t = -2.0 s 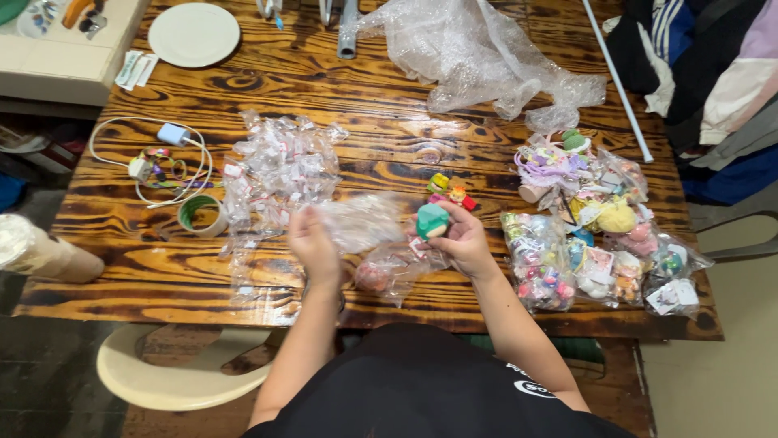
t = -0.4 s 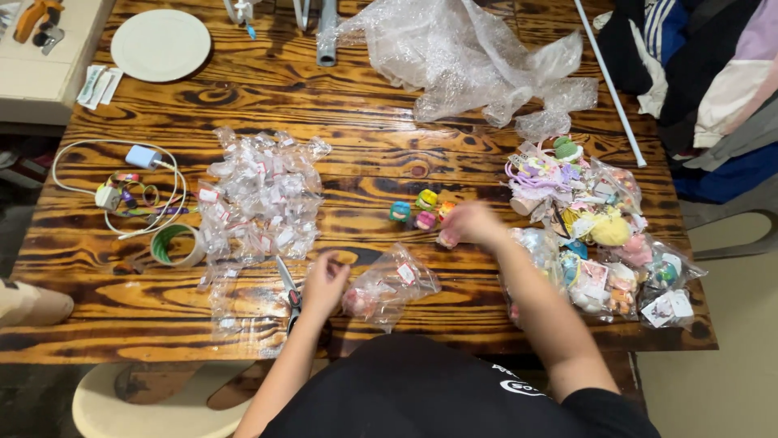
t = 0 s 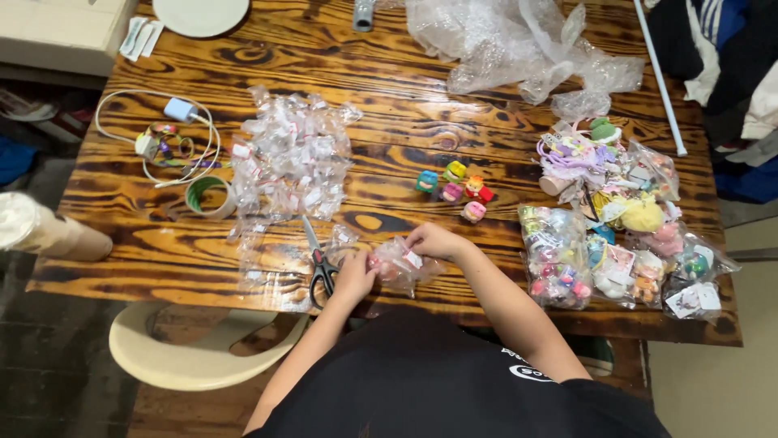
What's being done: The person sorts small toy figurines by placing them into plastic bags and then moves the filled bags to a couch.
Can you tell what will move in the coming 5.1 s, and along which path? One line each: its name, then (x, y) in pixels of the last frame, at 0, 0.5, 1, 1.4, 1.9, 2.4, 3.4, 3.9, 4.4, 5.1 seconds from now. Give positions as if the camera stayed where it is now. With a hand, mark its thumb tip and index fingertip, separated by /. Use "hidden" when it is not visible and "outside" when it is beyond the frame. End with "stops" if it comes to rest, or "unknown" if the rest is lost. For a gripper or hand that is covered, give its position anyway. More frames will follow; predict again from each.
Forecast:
orange toy figurine: (383, 264) (404, 265) (462, 233) (456, 243) (407, 228) (419, 241) (422, 208) (422, 217) (422, 217) hidden
clear plastic bag with red-edged labels: (401, 264) (404, 263) (381, 214) (387, 232) (367, 228) (367, 228) (367, 228) (367, 228) (382, 222) (368, 255)
small bubble wrap piece: (389, 263) (408, 263) (470, 233) (466, 241) (424, 235) (431, 241) (365, 145) (412, 179) (621, 59) (621, 59)
left hand: (378, 269)/(370, 258) (388, 255)/(381, 248) (342, 215)/(338, 202) (394, 229)/(391, 207) (386, 200)/(392, 212) (402, 201)/(398, 210) (338, 172)/(338, 167) (389, 178)/(388, 181) (365, 221)/(360, 201) (338, 266)/(347, 235)
right hand: (414, 253)/(408, 252) (410, 262)/(400, 247) (486, 223)/(474, 218) (484, 225)/(478, 216) (446, 247)/(431, 224) (433, 236)/(418, 227) (421, 220)/(419, 202) (436, 185)/(431, 176) (465, 180)/(460, 177) (407, 216)/(409, 214)

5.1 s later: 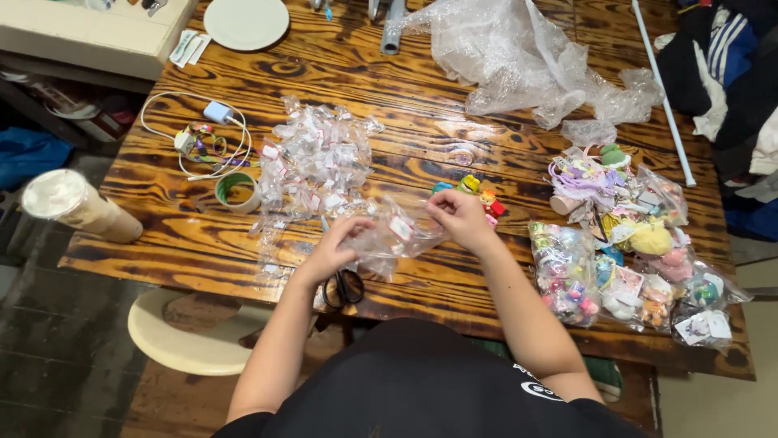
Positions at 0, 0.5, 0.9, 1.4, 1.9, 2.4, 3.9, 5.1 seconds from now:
clear plastic bag with red-edged labels: (391, 235) (393, 250) (398, 255) (404, 216) (398, 188) (400, 192) (394, 196) (384, 186)
left hand: (360, 251)/(371, 222) (394, 230)/(377, 227) (391, 222)/(391, 224) (392, 212)/(389, 211) (397, 217)/(396, 209) (400, 221)/(400, 211) (380, 213)/(398, 212) (371, 204)/(375, 198)
right hand: (428, 211)/(430, 210) (411, 236)/(410, 221) (417, 212)/(423, 206) (411, 213)/(415, 202) (406, 216)/(408, 205) (415, 217)/(415, 207) (429, 192)/(433, 190) (390, 200)/(399, 190)

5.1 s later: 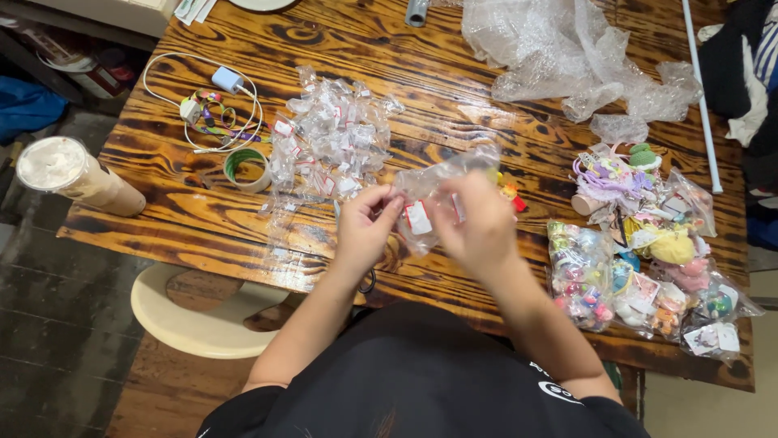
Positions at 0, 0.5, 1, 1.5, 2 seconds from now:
clear plastic bag with red-edged labels: (435, 197) (429, 146) (413, 143) (423, 146) (375, 152)
left hand: (402, 202)/(407, 196) (412, 215)/(403, 191) (414, 218)/(405, 190) (413, 217)/(403, 192) (353, 204)/(338, 182)
right hand: (428, 204)/(440, 194) (423, 220)/(426, 212) (429, 217)/(432, 210) (429, 218)/(432, 215) (445, 183)/(443, 182)

